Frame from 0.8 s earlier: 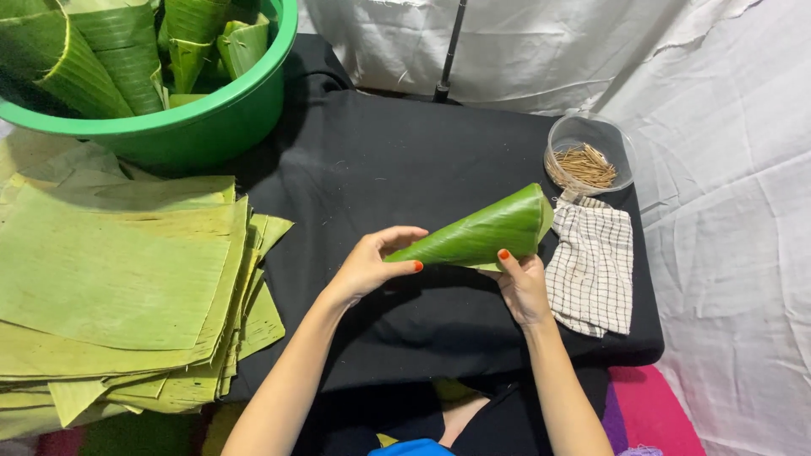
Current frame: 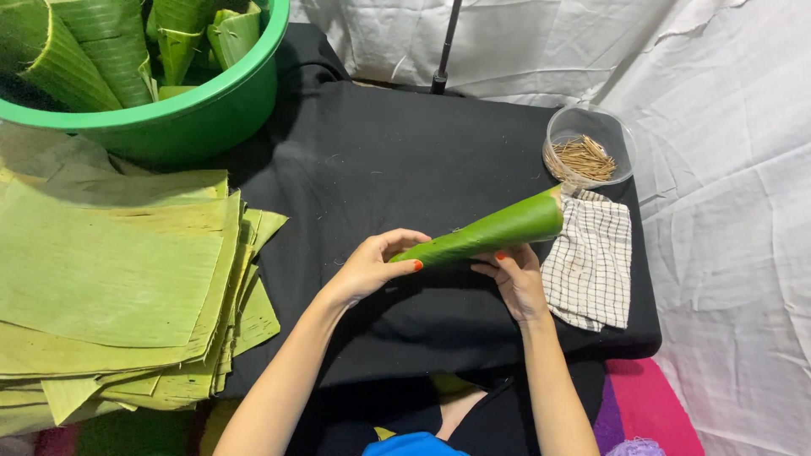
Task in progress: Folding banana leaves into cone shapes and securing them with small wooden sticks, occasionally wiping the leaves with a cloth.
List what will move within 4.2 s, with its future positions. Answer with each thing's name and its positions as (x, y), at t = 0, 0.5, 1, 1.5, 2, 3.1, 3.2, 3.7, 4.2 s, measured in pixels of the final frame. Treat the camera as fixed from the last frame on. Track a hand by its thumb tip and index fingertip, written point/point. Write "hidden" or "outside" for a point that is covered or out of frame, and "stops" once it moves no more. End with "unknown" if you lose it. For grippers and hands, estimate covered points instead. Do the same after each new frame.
green banana leaf cone: (488, 232) (488, 228) (490, 222) (487, 225) (488, 232) (474, 223) (473, 222) (475, 228) (469, 215)
right hand: (497, 253)/(501, 231) (503, 249)/(499, 227) (511, 245)/(503, 226) (509, 246)/(508, 224) (512, 242)/(509, 218) (500, 251)/(498, 224) (500, 249)/(497, 223) (496, 253)/(492, 224) (464, 248)/(486, 207)

